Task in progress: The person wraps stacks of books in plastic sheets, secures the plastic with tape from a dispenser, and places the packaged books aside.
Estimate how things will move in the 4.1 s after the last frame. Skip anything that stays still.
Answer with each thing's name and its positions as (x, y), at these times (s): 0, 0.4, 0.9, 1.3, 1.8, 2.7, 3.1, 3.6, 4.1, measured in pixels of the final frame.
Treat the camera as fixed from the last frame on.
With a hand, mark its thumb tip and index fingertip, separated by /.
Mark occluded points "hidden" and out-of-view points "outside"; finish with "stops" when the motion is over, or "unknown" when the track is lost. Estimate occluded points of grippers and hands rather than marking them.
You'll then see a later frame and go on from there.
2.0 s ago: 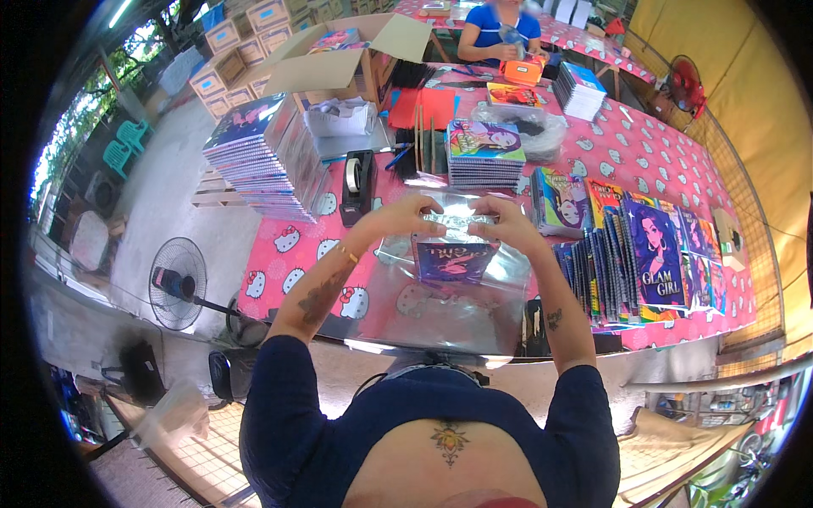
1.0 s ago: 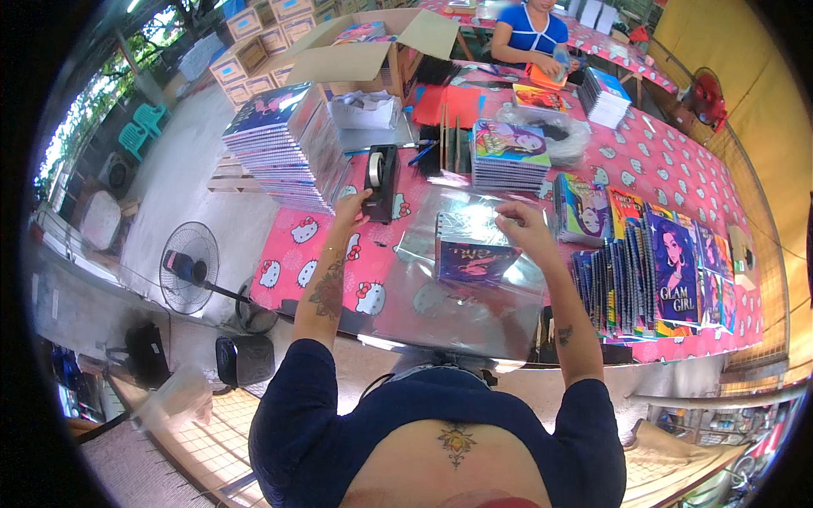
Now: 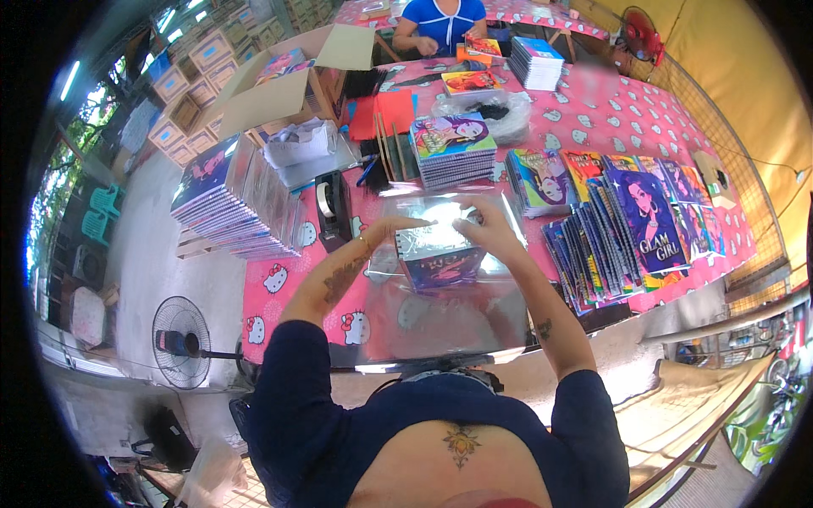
plastic-wrapped stack of purple notebooks: (441, 255) (436, 242) (208, 153) stops
stack of spiral notebooks with purple front and blue back: (645, 221) (645, 221) (645, 221) (645, 221) (643, 221) (615, 250) (364, 270) (305, 297) (296, 290)
left hand: (433, 221)/(443, 220) (420, 267)/(396, 236) (199, 158)/(179, 202) (261, 148)/(249, 151) (624, 229)/(609, 216) (568, 282)/(605, 284) (358, 296)/(328, 259) (304, 313)/(273, 295) (283, 297)/(238, 267)
right hand: (455, 225)/(457, 201) (452, 241)/(463, 203) (534, 254)/(535, 223) (687, 223)/(700, 209) (668, 208)/(659, 212) (651, 215)/(627, 206) (409, 250)/(395, 217) (318, 304)/(315, 252) (319, 294)/(315, 251)

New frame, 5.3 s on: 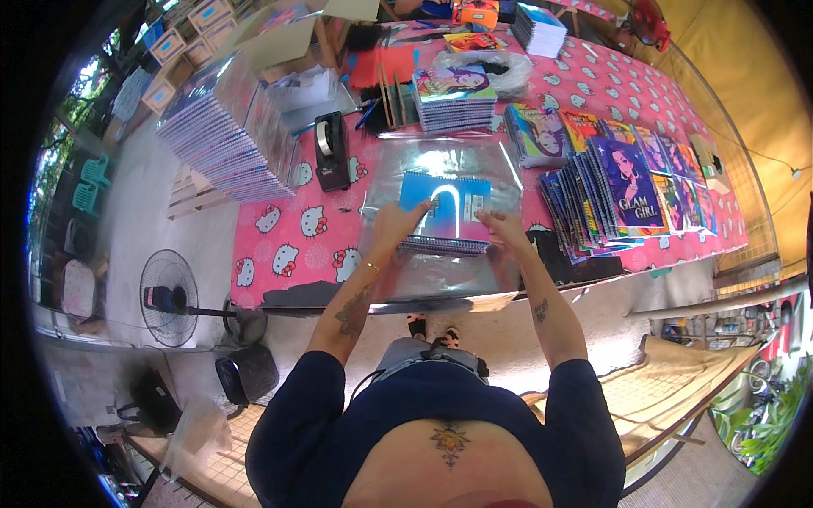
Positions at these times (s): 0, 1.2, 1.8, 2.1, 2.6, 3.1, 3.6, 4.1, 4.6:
clear plastic sheet: (442, 218) (441, 230) (439, 211) (441, 197) (449, 190) (447, 196) (441, 210) (445, 209) (439, 205)
left hand: (431, 205)/(408, 217) (396, 288)/(396, 279) (376, 205)/(376, 202) (378, 181)/(376, 185) (443, 159)/(443, 156) (454, 160)/(458, 148) (450, 214)/(454, 204) stops
right hand: (479, 213)/(478, 218) (474, 286)/(472, 277) (508, 217)/(509, 204) (428, 253)/(430, 223) (428, 255)/(432, 226) (429, 255)/(431, 225) (428, 255)/(433, 226) (513, 184)/(515, 171) (457, 251)/(459, 214)

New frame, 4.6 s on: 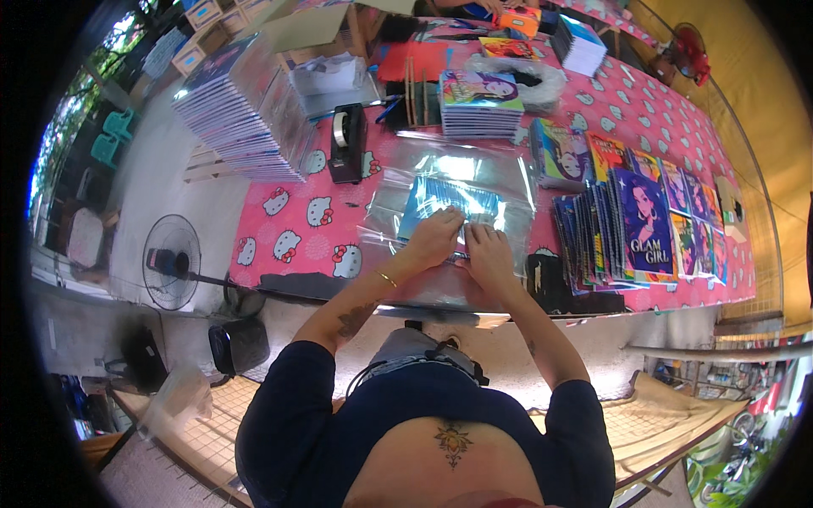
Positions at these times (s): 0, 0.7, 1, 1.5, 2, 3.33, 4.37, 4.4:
stack of spiral notebooks with purple front and blue back: (450, 216) (457, 221) (450, 219) (444, 218) (445, 216) (431, 201) (440, 205) (439, 205)
clear plastic sheet: (450, 213) (451, 217) (447, 218) (452, 217) (446, 216) (424, 188) (437, 190) (438, 190)
left hand: (458, 228)/(463, 214) (340, 158)/(342, 159) (320, 182)/(316, 186) (456, 230)/(434, 229) (460, 261)/(466, 242) (337, 178)/(341, 183) (442, 166)/(449, 162) (446, 167)/(453, 164)
right hand: (460, 262)/(468, 225) (467, 267)/(475, 230) (462, 266)/(469, 230) (457, 265)/(464, 230) (469, 182)/(472, 185) (401, 189)/(408, 153) (465, 221)/(457, 190) (461, 222)/(450, 193)

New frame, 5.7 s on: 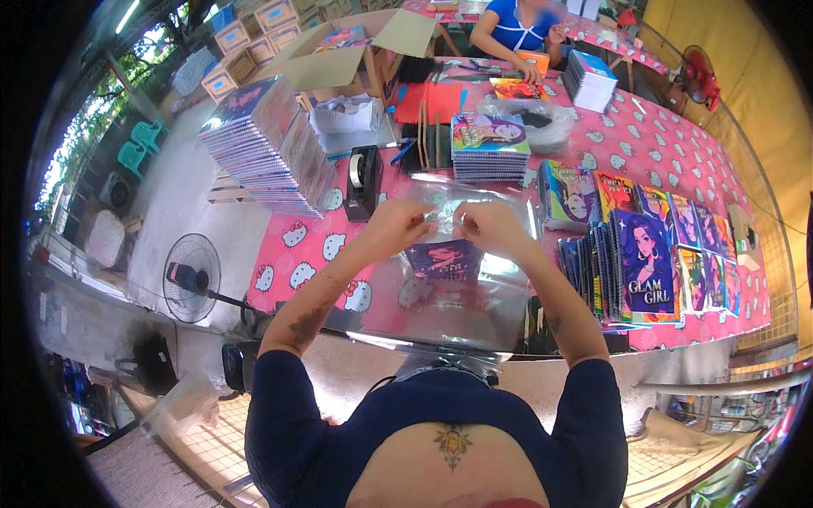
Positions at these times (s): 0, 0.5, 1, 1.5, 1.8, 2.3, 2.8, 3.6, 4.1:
stack of spiral notebooks with purple front and blue back: (443, 250) (446, 243) (442, 242) (442, 243) (445, 241) (461, 231) (443, 257) (427, 258) (438, 258)
clear plastic sheet: (443, 239) (446, 229) (445, 234) (445, 236) (447, 235) (462, 225) (443, 239) (422, 242) (442, 238)
left hand: (431, 235)/(431, 213) (433, 177)/(436, 184) (352, 215)/(354, 215) (446, 214)/(437, 210) (444, 206)/(446, 196) (457, 240)/(437, 208) (400, 213)/(398, 194) (365, 209)/(371, 202) (397, 209)/(402, 202)
right hand: (458, 234)/(465, 222) (465, 222)/(467, 207) (465, 221)/(466, 205) (466, 222)/(468, 198) (464, 221)/(470, 189) (460, 267)/(425, 260) (491, 220)/(491, 198) (402, 241)/(409, 209) (489, 246)/(499, 221)

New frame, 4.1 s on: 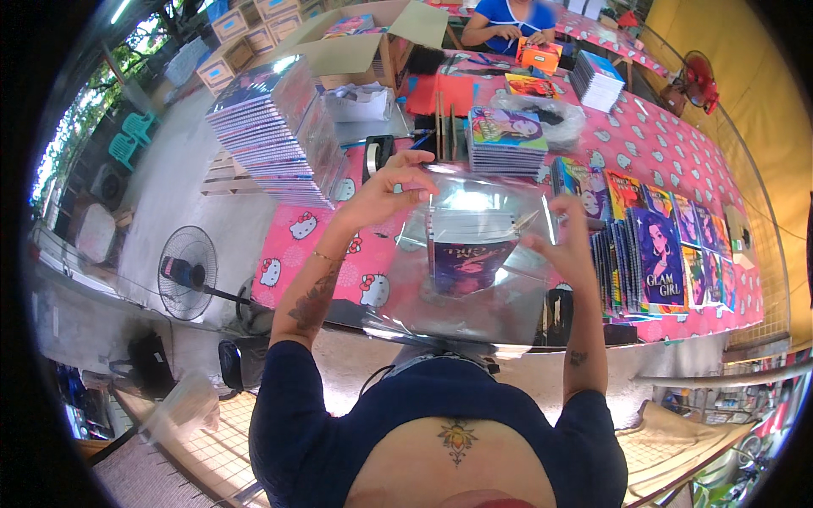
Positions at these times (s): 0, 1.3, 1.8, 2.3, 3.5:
left hand: (429, 201)/(435, 194) (443, 233)/(448, 210) (455, 233)/(459, 203) (377, 192)/(372, 192) (439, 261)/(430, 229)
right hand: (521, 239)/(531, 215) (481, 255)/(477, 222) (479, 237)/(478, 216) (482, 210)/(479, 203) (483, 250)/(489, 222)

